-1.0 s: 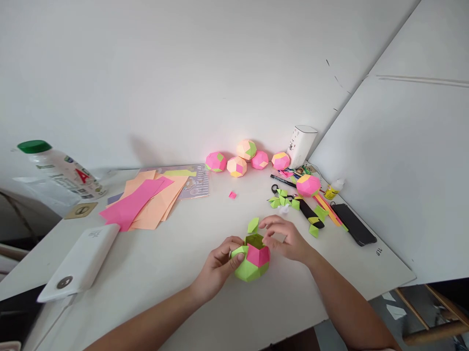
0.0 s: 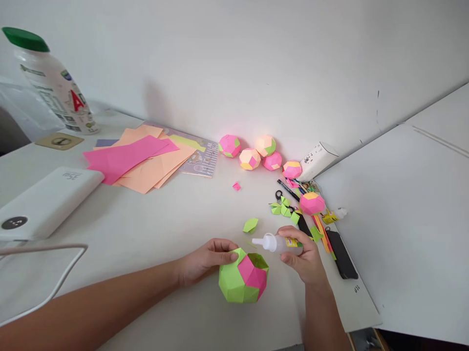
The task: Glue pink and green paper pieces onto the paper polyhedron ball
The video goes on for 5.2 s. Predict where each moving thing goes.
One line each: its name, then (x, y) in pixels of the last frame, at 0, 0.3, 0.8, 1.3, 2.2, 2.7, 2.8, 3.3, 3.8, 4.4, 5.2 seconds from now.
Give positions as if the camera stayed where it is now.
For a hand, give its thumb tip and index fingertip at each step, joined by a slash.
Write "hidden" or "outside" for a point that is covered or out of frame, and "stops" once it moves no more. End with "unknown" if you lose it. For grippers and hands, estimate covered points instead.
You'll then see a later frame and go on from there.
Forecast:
clear glue bottle with yellow label: (281, 244) (279, 246) (275, 251) (271, 254) (267, 255) (268, 253) (268, 253) (266, 252) (266, 251) (281, 223) (282, 220)
left hand: (240, 256)/(241, 261) (240, 253)/(239, 260) (242, 256)/(243, 261) (240, 255)/(239, 262) (240, 254)/(238, 260) (240, 256)/(238, 262) (240, 256)/(237, 262) (240, 256)/(236, 262) (239, 256)/(235, 262) (240, 258)/(242, 264) (239, 272)/(241, 269)
right hand: (279, 255)/(281, 237) (279, 253)/(284, 239) (277, 248)/(281, 244) (270, 265)/(275, 249) (271, 261)/(270, 263) (273, 259)/(271, 264) (274, 258)/(272, 264) (277, 263)/(272, 268) (275, 261)/(271, 274) (290, 228)/(292, 225) (272, 223)/(280, 215)

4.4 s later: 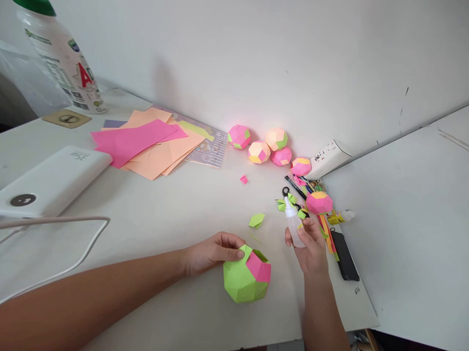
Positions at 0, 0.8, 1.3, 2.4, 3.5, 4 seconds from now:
large green and pink paper polyhedron ball: (247, 275) (252, 277) (253, 260) (255, 255) stops
left hand: (249, 254)/(250, 260) (248, 268)/(248, 265) (249, 266)/(250, 269) (250, 260)/(254, 269) (249, 261)/(257, 269) (253, 260)/(251, 272)
right hand: (300, 228)/(301, 225) (279, 220)/(286, 213) (290, 227)/(301, 213) (260, 266)/(265, 263) (262, 265)/(268, 265) (257, 266)/(263, 267)

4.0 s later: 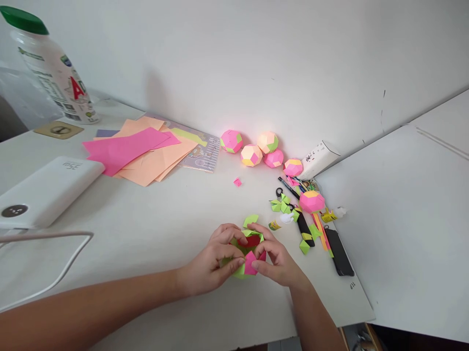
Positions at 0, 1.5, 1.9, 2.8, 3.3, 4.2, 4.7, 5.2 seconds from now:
large green and pink paper polyhedron ball: (248, 254) (238, 277) (234, 285) (234, 285) (239, 285) stops
folded green paper piece: (251, 220) (251, 220) (250, 222) (245, 218) (240, 231) (243, 238) (265, 245) (251, 260)
left hand: (245, 258)/(244, 271) (240, 263)/(224, 268) (235, 270)/(220, 272) (234, 271)/(222, 274) (241, 237)/(234, 237) (241, 239)/(234, 249) (242, 258)/(245, 254) (240, 257)/(249, 265)
right hand: (251, 265)/(256, 265) (264, 236)/(258, 244) (250, 221)/(255, 211) (247, 221)/(253, 213) (241, 237)/(249, 234) (244, 239)/(247, 242) (268, 249)/(267, 247) (258, 260)/(251, 264)

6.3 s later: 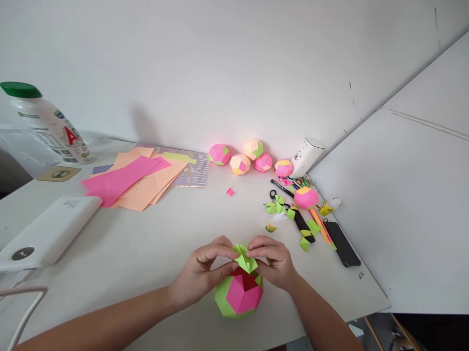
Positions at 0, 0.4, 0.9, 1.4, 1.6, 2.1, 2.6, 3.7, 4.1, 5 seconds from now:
large green and pink paper polyhedron ball: (239, 292) (239, 292) (239, 292) (239, 292) (239, 292) (239, 292) (239, 292) (239, 292) (239, 291) (239, 279)
folded green paper piece: (245, 258) (245, 254) (238, 250) (241, 251) (242, 252) (246, 249) (242, 256) (248, 254) (249, 262) (248, 269)
left hand: (236, 264)/(242, 260) (235, 258)/(238, 266) (237, 249)/(235, 254) (239, 253)/(237, 263) (240, 252)/(238, 263) (235, 255)/(233, 257) (233, 256)/(237, 254) (240, 259)/(240, 268) (234, 288)/(231, 285) (238, 272)/(229, 278)
right hand: (252, 261)/(245, 256) (248, 257)/(249, 261) (250, 248)/(249, 251) (246, 254)/(243, 250) (248, 251)/(248, 244) (252, 249)/(251, 252) (247, 256)/(245, 258) (251, 250)/(248, 253) (252, 257)/(246, 253) (250, 260)/(245, 261)

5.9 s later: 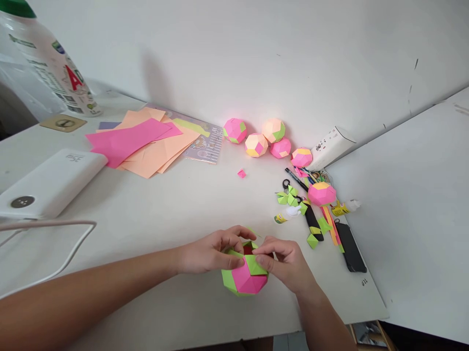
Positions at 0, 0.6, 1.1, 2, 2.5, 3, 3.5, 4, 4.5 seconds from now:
large green and pink paper polyhedron ball: (245, 269) (244, 269) (243, 274) (240, 279) (247, 245) (248, 252) (244, 234) (235, 230) (237, 223)
folded green paper piece: (255, 264) (255, 265) (253, 268) (250, 271) (250, 237) (247, 249) (247, 255) (245, 247) (237, 227)
left hand: (247, 264)/(235, 267) (248, 262)/(239, 266) (251, 258)/(235, 267) (248, 270)/(229, 273) (246, 237)/(248, 250) (249, 251)/(249, 264) (236, 242)/(251, 246) (234, 244)/(245, 249) (238, 230)/(239, 234)
right hand: (257, 258)/(252, 256) (256, 258)/(251, 256) (253, 260)/(249, 258) (249, 260)/(244, 259) (258, 242)/(258, 233) (247, 260)/(248, 241) (255, 247)/(251, 234) (252, 243)/(259, 217) (255, 237)/(258, 216)

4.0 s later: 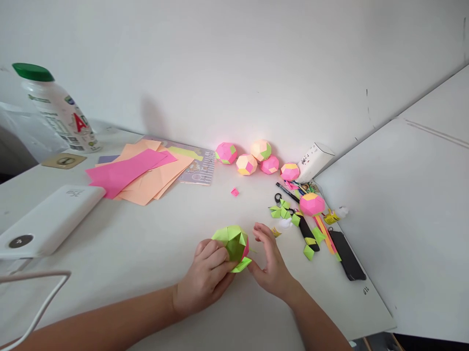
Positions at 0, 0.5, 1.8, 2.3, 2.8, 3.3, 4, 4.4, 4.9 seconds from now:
large green and pink paper polyhedron ball: (231, 249) (233, 241) (242, 293) stops
clear glue bottle with yellow label: (281, 226) (281, 226) (285, 244) (279, 253) (277, 258) stops
folded green paper piece: (241, 265) (233, 245) (238, 265) stops
left hand: (230, 263)/(241, 267) (234, 249)/(235, 252) (243, 271)/(248, 271) (244, 266)/(247, 269) (243, 268)/(241, 271) (243, 269)/(241, 272) stops
right hand: (249, 260)/(253, 233) (251, 254)/(252, 232) (291, 251)/(289, 236) (282, 251)/(285, 242) (278, 261)/(286, 248) (280, 265)/(289, 253) stops

